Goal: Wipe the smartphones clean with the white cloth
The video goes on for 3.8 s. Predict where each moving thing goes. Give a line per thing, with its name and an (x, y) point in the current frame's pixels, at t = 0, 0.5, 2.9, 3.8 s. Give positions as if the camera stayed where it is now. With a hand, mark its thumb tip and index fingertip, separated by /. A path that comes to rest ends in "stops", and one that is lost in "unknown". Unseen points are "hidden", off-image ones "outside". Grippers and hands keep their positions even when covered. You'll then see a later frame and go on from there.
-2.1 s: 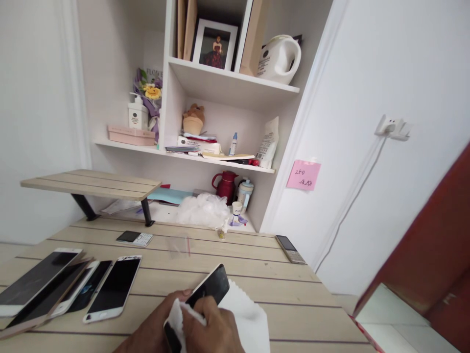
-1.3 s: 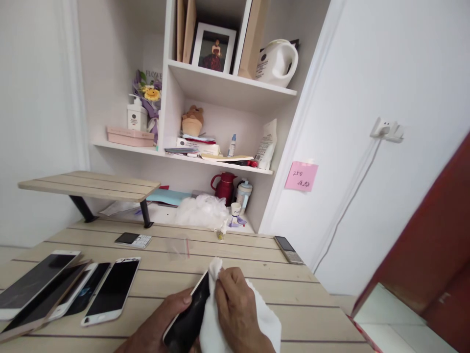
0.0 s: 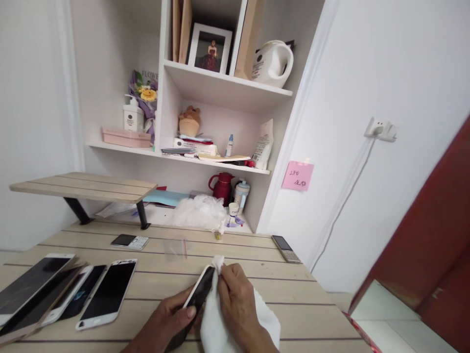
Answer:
white smartphone with black front: (192, 307) (192, 307) (194, 305) (183, 300)
left hand: (198, 307)/(213, 298) (197, 306)/(210, 308) (198, 311)/(213, 298) (178, 313)/(178, 288)
right hand: (226, 278)/(215, 280) (226, 278)/(216, 282) (220, 285)/(209, 270) (217, 287)/(205, 286)

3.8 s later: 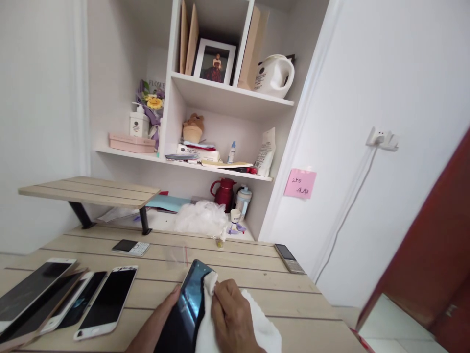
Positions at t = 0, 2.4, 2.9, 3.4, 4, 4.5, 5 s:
white cleaning cloth: (234, 319) (241, 325) (231, 324) (220, 323) (216, 318) stops
right hand: (219, 297)/(207, 295) (198, 316)/(194, 320) unknown

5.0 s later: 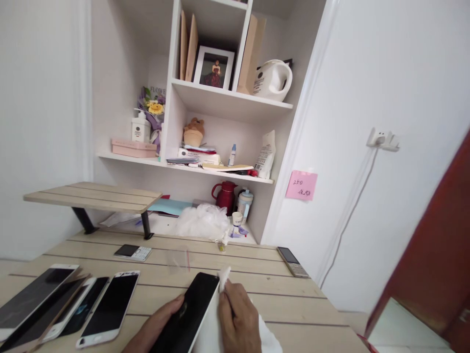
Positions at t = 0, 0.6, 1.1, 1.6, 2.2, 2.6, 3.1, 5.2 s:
white smartphone with black front: (189, 315) (195, 315) (192, 316) (193, 320) (195, 327) (196, 326) (191, 326) hidden
white cleaning cloth: (219, 325) (238, 327) (226, 328) (233, 324) (228, 325) (227, 325) (243, 330) hidden
left hand: (173, 323)/(170, 303) (192, 303)/(198, 304) (196, 296)/(205, 326) unknown
right hand: (227, 296)/(218, 286) (223, 295)/(215, 294) (225, 294)/(218, 285) (223, 305)/(214, 287) (222, 303)/(215, 285) (221, 301)/(214, 285) (217, 311)/(206, 297) unknown

